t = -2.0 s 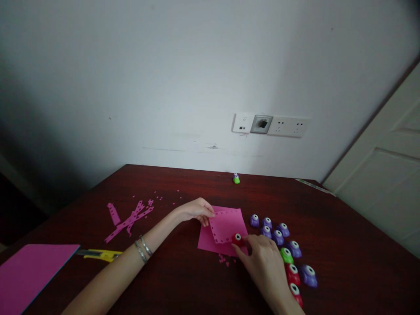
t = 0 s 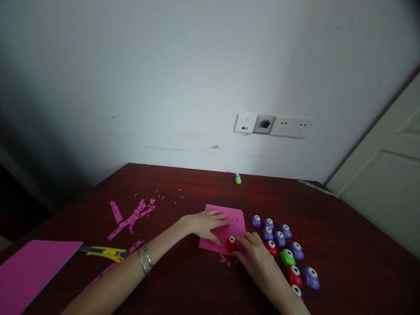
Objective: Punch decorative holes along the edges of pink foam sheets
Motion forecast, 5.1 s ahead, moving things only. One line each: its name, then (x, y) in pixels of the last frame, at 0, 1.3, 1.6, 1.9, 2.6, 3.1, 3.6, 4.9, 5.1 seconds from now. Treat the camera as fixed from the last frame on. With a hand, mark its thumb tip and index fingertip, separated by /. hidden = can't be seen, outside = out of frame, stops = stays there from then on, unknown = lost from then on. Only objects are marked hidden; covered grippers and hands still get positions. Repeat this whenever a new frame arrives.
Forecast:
right hand: (237, 251)/(233, 243) (239, 251)/(233, 246) (239, 251)/(234, 245) (238, 243)/(238, 243) (229, 237)/(247, 256) (234, 257)/(233, 242) (232, 240)/(246, 247) (229, 242)/(242, 250) (229, 241)/(245, 250)

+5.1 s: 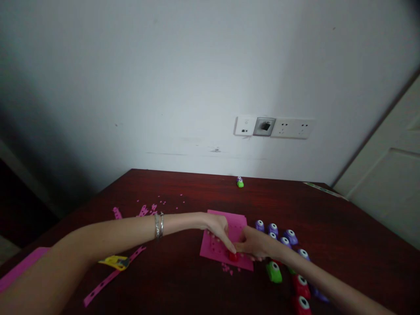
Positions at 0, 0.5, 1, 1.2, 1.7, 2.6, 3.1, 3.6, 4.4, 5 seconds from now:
red craft punch: (233, 255) (233, 255) (235, 253) (235, 255) (236, 267) (287, 294) outside stops
left hand: (238, 256)/(222, 243) (219, 230)/(226, 231) (223, 251)/(228, 238) (224, 250)/(227, 238) (224, 250)/(228, 238) (226, 252)/(227, 238) (225, 253)/(226, 239) (224, 208)/(224, 208) unknown
right hand: (231, 247)/(248, 257) (235, 244)/(244, 247) (233, 256)/(239, 259) (235, 259)/(239, 261) (239, 274)/(242, 273) unknown

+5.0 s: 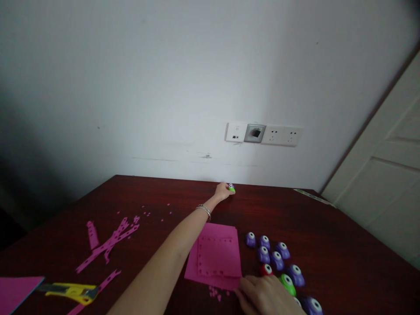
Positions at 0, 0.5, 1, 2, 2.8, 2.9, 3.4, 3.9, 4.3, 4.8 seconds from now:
green craft punch: (232, 190) (213, 199) (215, 234) (221, 246) (239, 281) (238, 283) stops
left hand: (235, 194)/(231, 191) (216, 203)/(213, 196) (217, 239)/(217, 228) (219, 250)/(225, 242) (211, 279)/(219, 262) (212, 282)/(221, 261) (215, 284)/(224, 269) (216, 277)/(222, 266) (210, 253)/(205, 237) (209, 245)/(205, 245)
right hand: (244, 291)/(244, 300) (241, 283)/(244, 300) (231, 254)/(230, 253) (222, 247)/(224, 251) (238, 283)/(245, 293) (238, 286)/(243, 295) (238, 287)/(244, 302) (236, 286)/(244, 302) stops

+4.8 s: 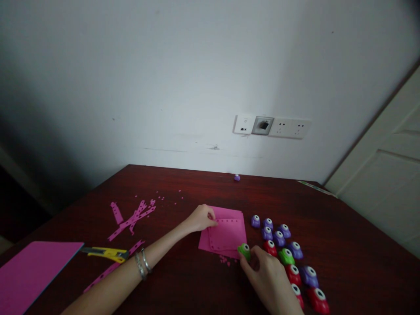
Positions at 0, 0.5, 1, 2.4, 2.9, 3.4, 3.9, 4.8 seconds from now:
green craft punch: (244, 251) (246, 247) (247, 247) (242, 250) (236, 246) (236, 248) (234, 247) (234, 246)
small pink sheet with punched edges: (226, 234) (227, 222) (229, 226) (227, 234) stops
left hand: (218, 224)/(214, 224) (217, 215)/(214, 219) (218, 218)/(216, 221) (219, 223)/(215, 225) (217, 221)/(212, 223) (219, 232)/(229, 224) (219, 242)/(232, 226) (220, 238)/(231, 230)
right hand: (243, 253)/(249, 265) (243, 250)/(250, 261) (243, 249)/(251, 261) (240, 252)/(245, 262) (236, 247)/(239, 255) (239, 255)/(242, 256) (240, 254)/(237, 253) (239, 254)/(238, 251)

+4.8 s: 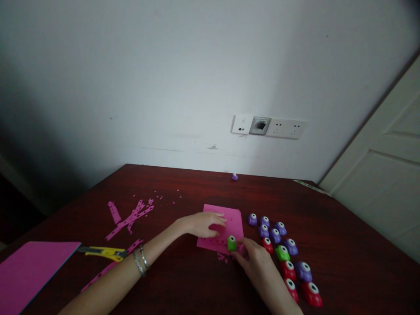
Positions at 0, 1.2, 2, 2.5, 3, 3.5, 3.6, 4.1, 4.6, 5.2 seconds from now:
left hand: (218, 236)/(229, 228) (227, 223)/(232, 226) (236, 228)/(227, 232) (243, 243)/(225, 247) (241, 240)/(226, 250) (240, 245)/(224, 246) (240, 244)/(224, 247) (233, 241)/(220, 234) (224, 237)/(232, 226) (221, 237)/(231, 226)
right hand: (237, 252)/(236, 249) (231, 243)/(245, 252) (230, 236)/(247, 248) (228, 239)/(245, 250) (227, 238)/(244, 250) (230, 239)/(246, 249) (229, 239)/(246, 249) (231, 237)/(245, 248) (231, 238)/(238, 240) (231, 243)/(236, 251)

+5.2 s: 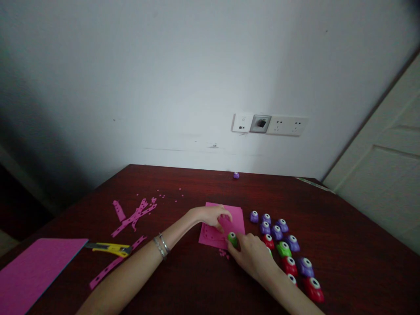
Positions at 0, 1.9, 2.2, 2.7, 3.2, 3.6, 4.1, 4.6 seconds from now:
green craft punch: (233, 240) (259, 269) stops
purple craft punch: (236, 176) (236, 176) (236, 174) (236, 175) (236, 176) (236, 173) (235, 204) (225, 230)
left hand: (223, 234)/(232, 223) (232, 180)/(228, 176) (235, 178)/(232, 173) (237, 179)/(238, 175) (238, 178)/(235, 175) (238, 175)/(237, 175) (227, 207)/(236, 202) (219, 236)/(228, 227)
right hand: (232, 239)/(237, 247) (267, 241)/(283, 263) (266, 243)/(279, 263) (264, 246)/(274, 264) (263, 247)/(273, 266) (251, 252)/(256, 268) (243, 217)/(238, 221) (229, 238)/(225, 238)

